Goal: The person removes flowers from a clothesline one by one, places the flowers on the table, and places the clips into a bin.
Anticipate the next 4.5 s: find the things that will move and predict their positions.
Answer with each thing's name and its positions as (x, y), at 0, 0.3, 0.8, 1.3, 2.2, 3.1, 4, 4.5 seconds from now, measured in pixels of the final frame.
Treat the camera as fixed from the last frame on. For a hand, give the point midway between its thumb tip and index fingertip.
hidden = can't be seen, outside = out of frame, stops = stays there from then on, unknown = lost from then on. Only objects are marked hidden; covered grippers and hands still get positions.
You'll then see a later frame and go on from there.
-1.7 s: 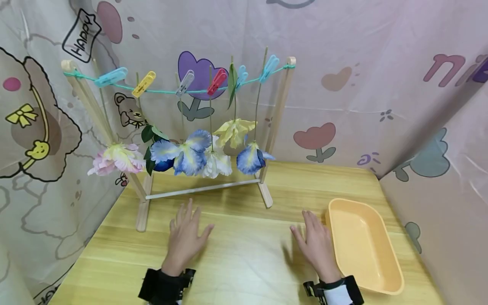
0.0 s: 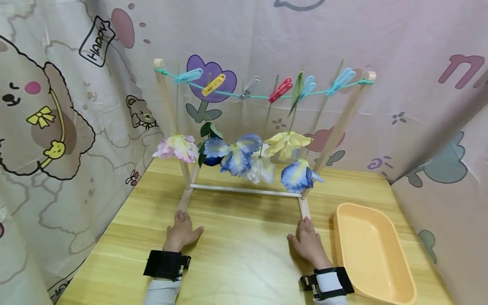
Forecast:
wooden clothesline rack: (246, 191) (259, 192) stops
blue iris flower: (299, 175) (319, 175) (325, 177) (325, 174) (325, 174) (325, 174) (333, 181) (333, 187)
yellow flower: (287, 144) (306, 141) (313, 145) (308, 149) stops
white flower: (261, 169) (278, 171) stops
light blue iris flower: (236, 154) (254, 154) (260, 153) stops
dark blue rose: (210, 157) (226, 156) (234, 155) stops
light blue clothespin: (342, 81) (366, 85) (375, 84) stops
light blue clothespin: (307, 87) (331, 89) (341, 88) stops
red clothespin: (281, 90) (302, 92) (311, 92) stops
grey clothespin: (251, 87) (271, 88) (280, 87) stops
yellow clothespin: (213, 84) (235, 84) (244, 84) stops
left hand: (194, 223) (207, 221) (213, 222) (214, 223) (238, 219) (330, 157) (349, 154) (348, 159)
right hand: (302, 230) (313, 235) (318, 233) (319, 232) (345, 208) (408, 77) (389, 73) (395, 68)

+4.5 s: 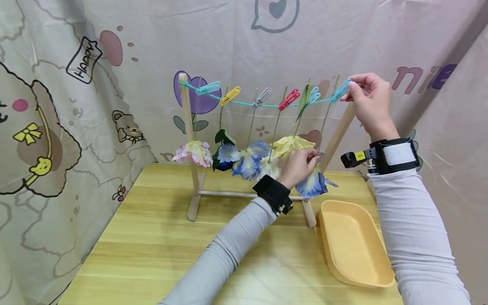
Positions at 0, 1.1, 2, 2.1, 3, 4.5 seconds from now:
blue iris flower: (314, 183) (306, 267) (309, 275) stops
yellow flower: (291, 145) (291, 145) (291, 145) (291, 145) (291, 145) (305, 161)
light blue clothespin: (340, 91) (347, 216) (334, 241) stops
left hand: (325, 158) (309, 247) (310, 255) (310, 256) (302, 178) (307, 143)
right hand: (355, 78) (352, 210) unknown

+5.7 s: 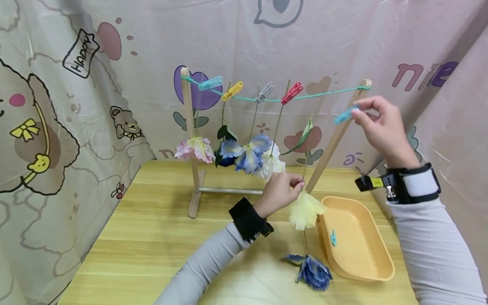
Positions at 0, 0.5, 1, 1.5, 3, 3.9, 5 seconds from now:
yellow flower: (306, 209) (293, 251) (291, 253) (291, 254) (295, 252) stops
white flower: (272, 164) (272, 164) (272, 164) (272, 164) (272, 164) (287, 164) (282, 174)
light blue clothespin: (345, 115) (346, 189) (347, 235) (346, 242) (343, 239) stops
left hand: (311, 185) (295, 231) (291, 238) (291, 240) (288, 183) (280, 145) (285, 152)
right hand: (359, 108) (353, 182) (354, 229) (351, 238) (326, 147) (298, 86) (302, 86)

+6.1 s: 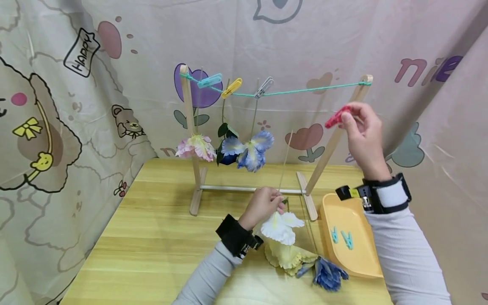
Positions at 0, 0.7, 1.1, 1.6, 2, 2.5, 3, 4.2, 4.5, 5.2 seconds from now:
white flower: (281, 227) (270, 251) (271, 255) (274, 261) (272, 261) (270, 262) stops
light blue iris flower: (252, 151) (252, 151) (252, 151) (252, 151) (252, 151) (252, 151) (252, 151) (263, 151) (266, 153) (265, 155)
red clothespin: (337, 117) (350, 224) (354, 239) stops
left hand: (289, 201) (277, 235) (277, 239) (282, 240) (280, 237) (275, 237) (264, 220) (259, 142) (262, 144) (262, 145)
right hand: (347, 109) (355, 222) (357, 233) (353, 239) (353, 239) (356, 234) (333, 185) (272, 81) (272, 83) (274, 77)

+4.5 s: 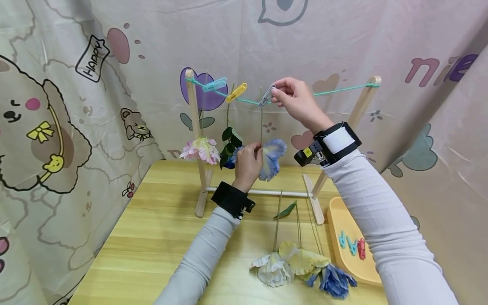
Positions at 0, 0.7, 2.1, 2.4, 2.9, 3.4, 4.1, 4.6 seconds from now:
light blue iris flower: (269, 158) (268, 160) (249, 243) (249, 258) (251, 260) (251, 261) (246, 259) (246, 259)
grey clothespin: (268, 96) (268, 91) (353, 197) (354, 229) (346, 241) stops
left hand: (266, 148) (266, 149) (253, 229) (254, 241) (255, 246) (255, 248) (254, 241) (246, 205)
right hand: (276, 86) (278, 81) (365, 191) (361, 227) (354, 239) (350, 240) (350, 229) (318, 170)

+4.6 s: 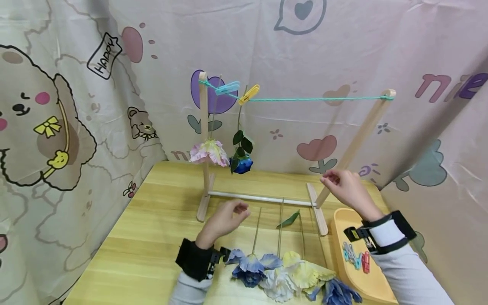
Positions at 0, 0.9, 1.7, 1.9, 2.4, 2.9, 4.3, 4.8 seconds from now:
dark blue rose: (242, 160) (242, 160) (248, 167) (248, 168) (250, 173) (246, 202) (231, 265) (230, 268)
yellow clothespin: (249, 94) (249, 94) (247, 99) (247, 98) (247, 90) (263, 87) (354, 237) (350, 241)
left hand: (252, 212) (240, 138) (245, 151) (246, 151) (247, 156) (246, 183) (232, 251) (234, 253)
right hand: (328, 180) (268, 86) (255, 93) (257, 92) (258, 83) (276, 82) (359, 234) (356, 240)

